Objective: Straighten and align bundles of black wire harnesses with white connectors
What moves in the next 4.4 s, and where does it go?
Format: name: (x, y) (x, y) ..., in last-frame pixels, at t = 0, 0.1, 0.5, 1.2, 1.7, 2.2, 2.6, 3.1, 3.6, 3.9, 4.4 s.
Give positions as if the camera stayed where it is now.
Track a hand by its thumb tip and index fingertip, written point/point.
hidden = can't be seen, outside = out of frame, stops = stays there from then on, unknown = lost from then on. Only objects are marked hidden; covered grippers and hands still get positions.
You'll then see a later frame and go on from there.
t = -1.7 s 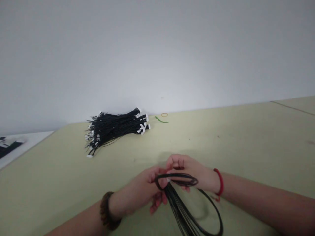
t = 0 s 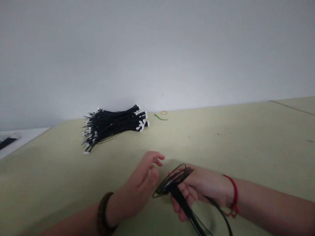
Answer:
black wire harness with white connectors: (178, 195) (177, 194) (174, 206) (185, 222) (170, 199) (163, 181) (160, 183) (159, 184) (169, 200) (165, 201) (165, 203)
left hand: (159, 172)/(166, 160) (157, 198)/(169, 150) (157, 142)/(162, 167) (178, 205)/(185, 218) (171, 185)/(173, 190) (155, 171)/(154, 173) (151, 174)/(151, 177) (151, 172)/(150, 179) (159, 181)/(160, 187) (163, 184)/(161, 194) (162, 184)/(160, 200)
right hand: (167, 174)/(169, 197) (167, 178)/(168, 195) (162, 180)/(164, 203) (169, 187)/(179, 200) (166, 173)/(172, 180) (205, 202)/(211, 198) (190, 196)/(187, 185) (206, 214)/(186, 197) (192, 194)/(193, 205) (175, 197)/(183, 216) (174, 199)/(178, 219)

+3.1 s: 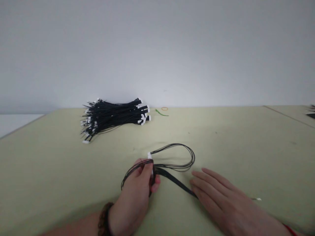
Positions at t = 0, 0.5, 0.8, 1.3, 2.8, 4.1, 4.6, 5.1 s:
black wire harness with white connectors: (162, 172) (172, 186) (169, 187) (168, 188) (171, 189) (171, 186) stops
left hand: (155, 161)/(154, 167) (163, 169)/(163, 175) (167, 172)/(164, 181) (166, 171)/(163, 186) (168, 175)/(168, 185) (167, 169)/(166, 179) (171, 172)/(167, 177) (170, 172)/(166, 180)
right hand: (206, 197)/(187, 184) (193, 181)/(193, 191) (178, 183)/(185, 199) (177, 185)/(180, 202) (186, 175)/(188, 182) (194, 196)/(190, 205) (204, 183)/(219, 214) (190, 156)/(193, 167)

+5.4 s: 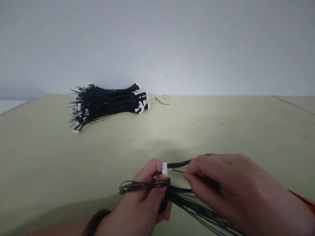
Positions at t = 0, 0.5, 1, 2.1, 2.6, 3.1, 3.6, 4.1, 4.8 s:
black wire harness with white connectors: (175, 195) (176, 200) (172, 186) (173, 186) (174, 194) (175, 196) (172, 188) (171, 186) (174, 186)
left hand: (167, 172)/(168, 187) (169, 181)/(165, 198) (164, 167)/(164, 178) (167, 169)/(164, 177) (166, 173)/(168, 186) (167, 177)/(167, 196) (164, 169)/(166, 181) (166, 168)/(166, 177) (167, 169)/(167, 174)
right hand: (189, 174)/(195, 185) (186, 179)/(195, 193) (229, 205)/(226, 223) (262, 91)/(222, 122) (190, 175)/(199, 179) (193, 182)/(199, 194) (206, 178)/(206, 177) (187, 191)/(190, 205) (253, 105)/(234, 142)

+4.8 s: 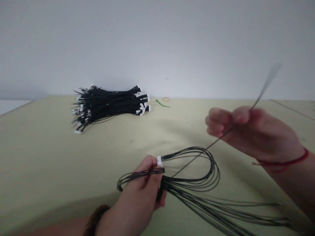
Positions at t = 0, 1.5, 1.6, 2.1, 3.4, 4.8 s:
left hand: (165, 168)/(165, 173) (165, 165)/(162, 169) (166, 166)/(163, 170) (164, 166)/(164, 175) (165, 168)/(164, 179) (163, 168)/(164, 183)
right hand: (244, 108)/(226, 141) (220, 200)/(230, 220) (215, 201)/(221, 218) (189, 186)/(187, 196) unknown

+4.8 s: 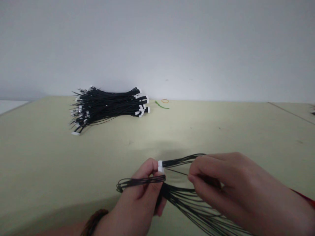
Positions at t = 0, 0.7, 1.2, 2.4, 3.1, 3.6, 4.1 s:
black wire harness with white connectors: (171, 193) (168, 189) (168, 188) (171, 198) (171, 198) (173, 205) (166, 185)
left hand: (163, 171)/(164, 187) (161, 169)/(162, 181) (163, 170)/(160, 179) (158, 178)/(162, 185) (162, 178)/(161, 197) (166, 180)/(163, 199) (159, 168)/(159, 174)
right hand: (193, 176)/(203, 191) (198, 182)/(202, 191) (181, 190)/(185, 204) (200, 183)/(203, 195) (195, 182)/(199, 195) (187, 183)/(194, 195) (198, 217)/(204, 216)

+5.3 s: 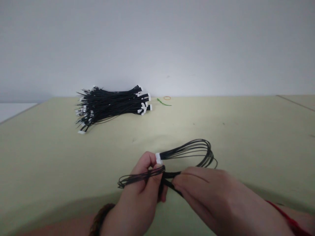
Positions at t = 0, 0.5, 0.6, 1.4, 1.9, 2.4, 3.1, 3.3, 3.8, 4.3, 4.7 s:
black wire harness with white connectors: (169, 179) (169, 179) (169, 180) (170, 184) (170, 188) (172, 192) (169, 178) (168, 179) (172, 180) (173, 186) (174, 188)
left hand: (163, 165)/(163, 175) (162, 165)/(162, 179) (164, 164)/(163, 178) (163, 165)/(165, 178) (161, 169)/(162, 185) (164, 176)/(165, 189) (164, 164)/(163, 171) (166, 164)/(164, 171) (164, 164)/(166, 171) (164, 168)/(166, 184) (164, 170)/(164, 189)
right hand: (198, 192)/(180, 198) (179, 184)/(177, 195) (180, 183)/(179, 191) (192, 168)/(198, 180) (187, 175)/(192, 188) (181, 179)/(194, 194) (180, 183)/(185, 195) (179, 183)/(181, 193) (240, 159)/(246, 184) (193, 174)/(200, 186) (191, 175)/(199, 188)

